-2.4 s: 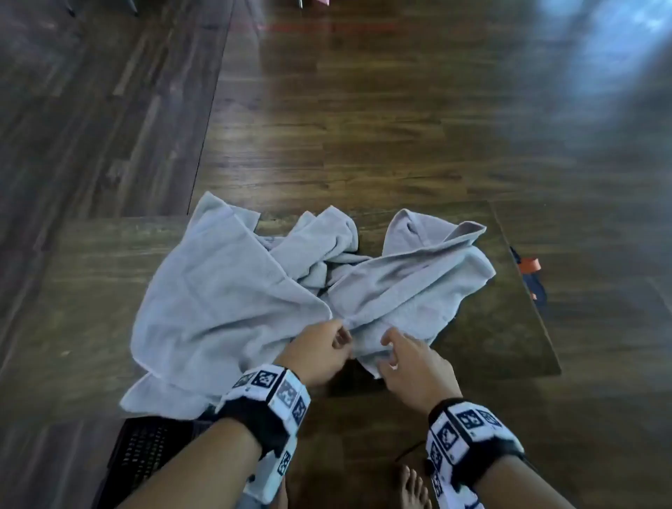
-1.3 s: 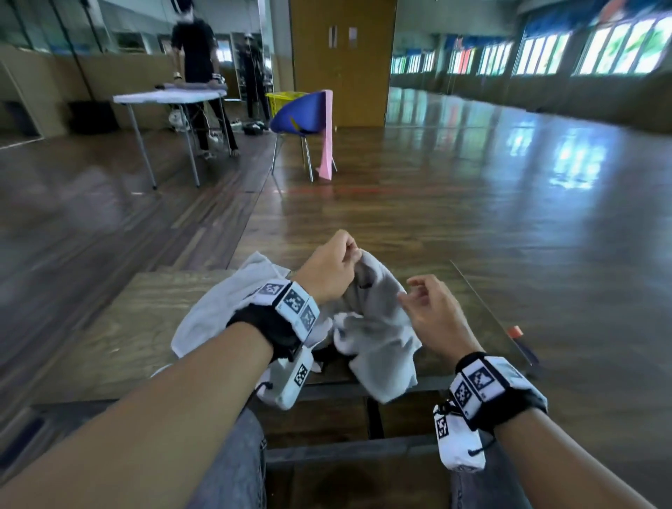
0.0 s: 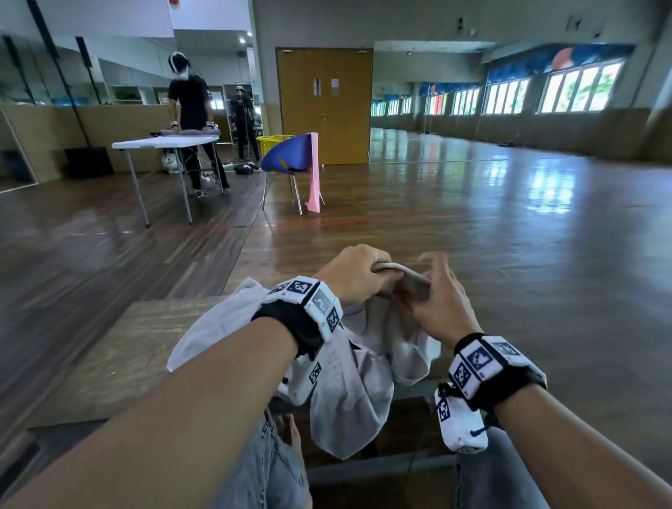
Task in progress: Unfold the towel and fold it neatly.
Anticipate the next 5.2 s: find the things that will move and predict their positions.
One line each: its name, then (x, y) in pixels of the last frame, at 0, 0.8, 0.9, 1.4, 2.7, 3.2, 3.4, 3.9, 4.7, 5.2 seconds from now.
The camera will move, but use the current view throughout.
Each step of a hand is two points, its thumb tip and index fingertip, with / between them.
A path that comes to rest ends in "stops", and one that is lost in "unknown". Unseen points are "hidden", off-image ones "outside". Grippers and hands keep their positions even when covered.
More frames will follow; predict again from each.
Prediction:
small grey towel with checkered stripe: (388, 327) (384, 368) (386, 366) (398, 343) (381, 291) (400, 300) (401, 298) (400, 326) (405, 335) (403, 346)
left hand: (399, 277)/(388, 286) (360, 337)/(343, 342) (370, 334)/(354, 343) (393, 307)/(379, 306) (335, 298)/(335, 302) (354, 304)/(351, 310) (357, 295)/(356, 303) (365, 318)/(360, 326) (361, 316)/(353, 318) (353, 327)/(351, 324)
right hand: (401, 295)/(415, 267) (434, 360)/(441, 371) (426, 347)/(430, 358) (404, 302)/(415, 312) (434, 303)/(428, 308) (456, 313)/(447, 310) (455, 309)/(450, 311) (442, 322)/(448, 333) (449, 337)/(462, 346) (451, 345)/(465, 355)

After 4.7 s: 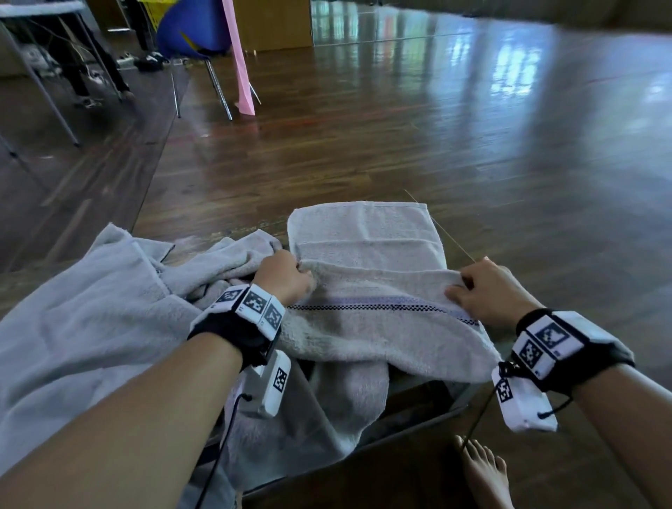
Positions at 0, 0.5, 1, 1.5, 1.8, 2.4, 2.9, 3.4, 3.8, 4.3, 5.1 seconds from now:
small grey towel with checkered stripe: (378, 289) (377, 311) (372, 303) (377, 325) (369, 309) (369, 315) (404, 339) (421, 331) (417, 332) (410, 334) (404, 334)
left hand: (304, 271)/(289, 281) (288, 300)/(283, 298) (305, 264)/(287, 282) (295, 302)/(286, 308) (281, 258)/(265, 268) (296, 272)/(299, 263) (425, 281)/(411, 265) (445, 261)/(428, 265) (432, 262)/(421, 264) (426, 257)/(417, 257) (423, 256)/(402, 265)
right hand: (449, 288)/(473, 302) (458, 308)/(483, 322) (437, 263)/(435, 272) (437, 297)/(441, 307) (432, 252)/(439, 264) (419, 257)/(419, 258) (415, 276)/(414, 266) (455, 264)/(447, 243) (439, 269)/(450, 253) (435, 269)/(432, 257) (416, 264)/(416, 255)

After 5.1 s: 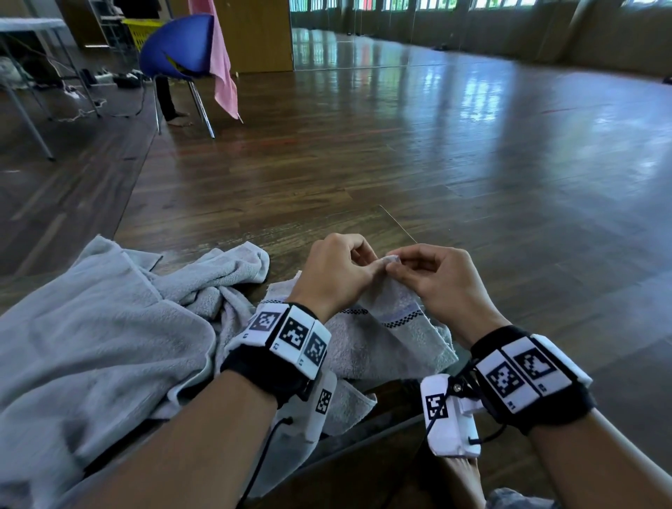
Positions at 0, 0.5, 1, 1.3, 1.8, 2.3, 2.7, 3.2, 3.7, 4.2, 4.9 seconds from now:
small grey towel with checkered stripe: (378, 327) (376, 329) (380, 332) (377, 311) (364, 315) (363, 311) (363, 320) (372, 199) (369, 293) (368, 306) (372, 302)
left hand: (393, 259)/(376, 267) (394, 260)/(378, 270) (386, 286)/(378, 293) (351, 270)/(337, 275) (278, 262)/(281, 273) (284, 267)/(276, 255) (284, 264)/(279, 270) (270, 180)/(264, 174) (290, 314)/(276, 317) (302, 288)/(292, 283) (404, 313)/(396, 297)
right hand: (387, 266)/(388, 259) (386, 270)/(386, 253) (393, 268)/(389, 261) (445, 240)/(445, 236) (458, 252)/(454, 250) (459, 248)/(455, 246) (454, 274)/(455, 282) (495, 192)/(498, 190) (473, 306)/(474, 311) (449, 285)/(446, 289) (468, 283)/(461, 265)

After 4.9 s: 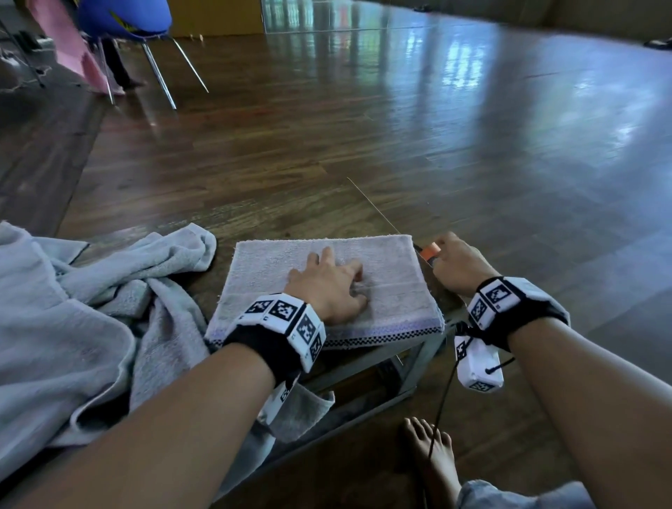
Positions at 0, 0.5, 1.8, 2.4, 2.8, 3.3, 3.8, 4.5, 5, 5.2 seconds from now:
small grey towel with checkered stripe: (331, 289) (337, 292) (331, 308) (329, 306) (330, 307) (329, 309) (313, 205) (312, 268) (309, 269) (317, 300)
left hand: (367, 300)/(359, 281) (355, 295)/(345, 285) (250, 286)/(250, 297) (240, 276)/(225, 280) (241, 267)/(216, 281) (239, 288)/(228, 290) (201, 231)/(192, 216) (219, 288)/(196, 291) (261, 294)/(274, 291) (281, 299)/(285, 308)
right hand: (439, 261)/(432, 242) (424, 257)/(407, 253) (407, 278)/(408, 281) (401, 255)/(406, 256) (403, 259)/(402, 262) (400, 270)/(403, 269) (421, 218)/(424, 205) (410, 276)/(407, 265) (351, 301)/(343, 290) (348, 301)/(359, 309)

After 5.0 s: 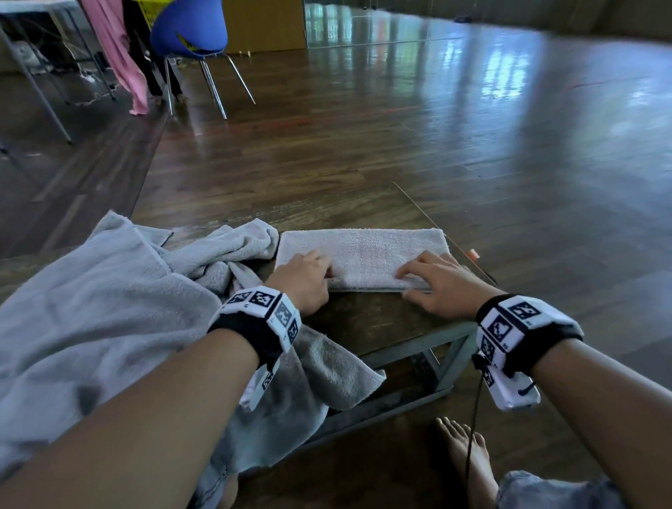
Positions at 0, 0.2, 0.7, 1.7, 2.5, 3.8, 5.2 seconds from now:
small grey towel with checkered stripe: (363, 259) (371, 286) (372, 284) (369, 285) (389, 242) (380, 285) (359, 275)
left hand: (321, 278)/(331, 277) (339, 283)/(342, 291) (371, 298)/(365, 265) (328, 283)/(303, 253) (341, 230)/(356, 226) (347, 260)/(335, 275) (410, 293)/(392, 292)
right hand: (401, 289)/(393, 280) (400, 287)/(408, 296) (364, 301)/(372, 260) (377, 312)/(391, 282) (359, 293)/(362, 254) (410, 260)/(424, 274) (405, 287)/(403, 286)

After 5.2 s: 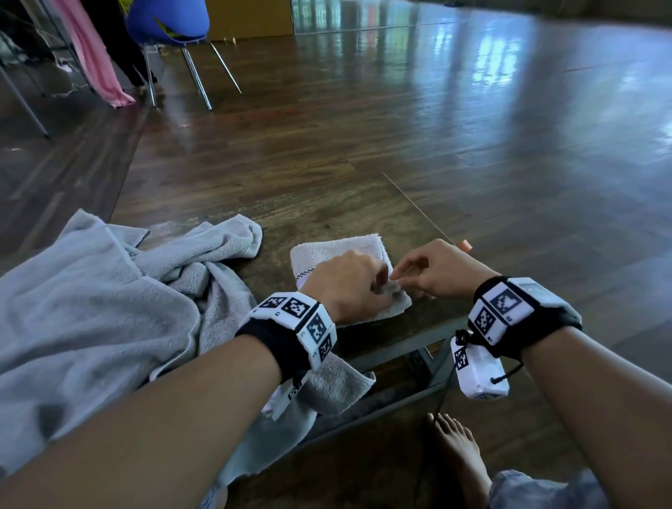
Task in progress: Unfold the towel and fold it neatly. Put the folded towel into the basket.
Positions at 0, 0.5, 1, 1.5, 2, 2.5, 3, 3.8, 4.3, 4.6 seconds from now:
small grey towel with checkered stripe: (346, 273) (350, 273) (359, 276) (355, 281) (353, 283) (357, 257) outside outside outside outside
left hand: (400, 291)/(381, 290) (409, 272)/(405, 277) (371, 270)/(342, 255) (368, 296)/(348, 250) (350, 280)/(318, 247) (354, 244)/(346, 243) outside outside outside outside
right hand: (395, 284)/(393, 283) (422, 272)/(399, 282) (393, 275)/(402, 274) (346, 277)/(356, 246) (365, 267)/(382, 241) (369, 246)/(388, 214) outside/(42, 68) outside outside outside

